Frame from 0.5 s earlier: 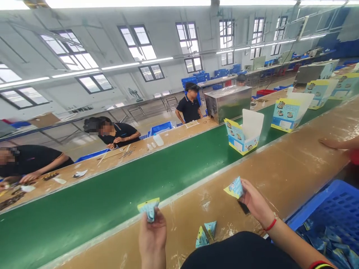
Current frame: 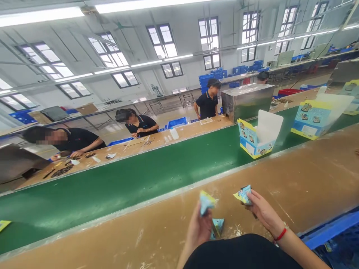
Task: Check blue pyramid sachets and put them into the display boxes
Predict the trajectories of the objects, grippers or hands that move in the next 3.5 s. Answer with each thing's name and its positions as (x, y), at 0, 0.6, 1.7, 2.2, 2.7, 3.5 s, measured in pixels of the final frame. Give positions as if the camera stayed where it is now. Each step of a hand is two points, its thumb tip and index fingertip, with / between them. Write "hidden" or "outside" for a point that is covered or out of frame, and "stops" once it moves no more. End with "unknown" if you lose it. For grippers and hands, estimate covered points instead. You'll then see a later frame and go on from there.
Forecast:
blue pyramid sachet: (206, 202) (190, 203) hidden hidden hidden hidden
blue pyramid sachet: (243, 195) (257, 188) (267, 151) hidden hidden hidden
blue pyramid sachet: (210, 232) (210, 232) (210, 232) (210, 232) (214, 238) (191, 221)
blue pyramid sachet: (218, 226) (218, 226) (218, 226) (218, 226) (219, 229) (249, 194)
left hand: (192, 202)/(194, 202) (188, 204)/(186, 199) (219, 228)/(219, 222) (214, 230)/(214, 218) (214, 242)/(213, 234) (190, 219)/(185, 219)
right hand: (249, 193)/(245, 193) (250, 195)/(248, 185) (265, 152)/(264, 150) unknown

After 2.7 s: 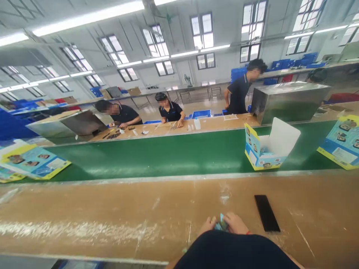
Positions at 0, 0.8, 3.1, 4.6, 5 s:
blue pyramid sachet: (218, 226) (200, 204) hidden (199, 185) (207, 184)
blue pyramid sachet: (223, 221) (263, 201) (276, 196) (249, 196) (254, 193)
left hand: (219, 231)/(219, 223) (202, 203)/(196, 201) unknown
right hand: (226, 216)/(227, 218) (254, 200)/(258, 190) (299, 202)/(305, 198) (262, 201)/(262, 192) (263, 196)/(264, 188)

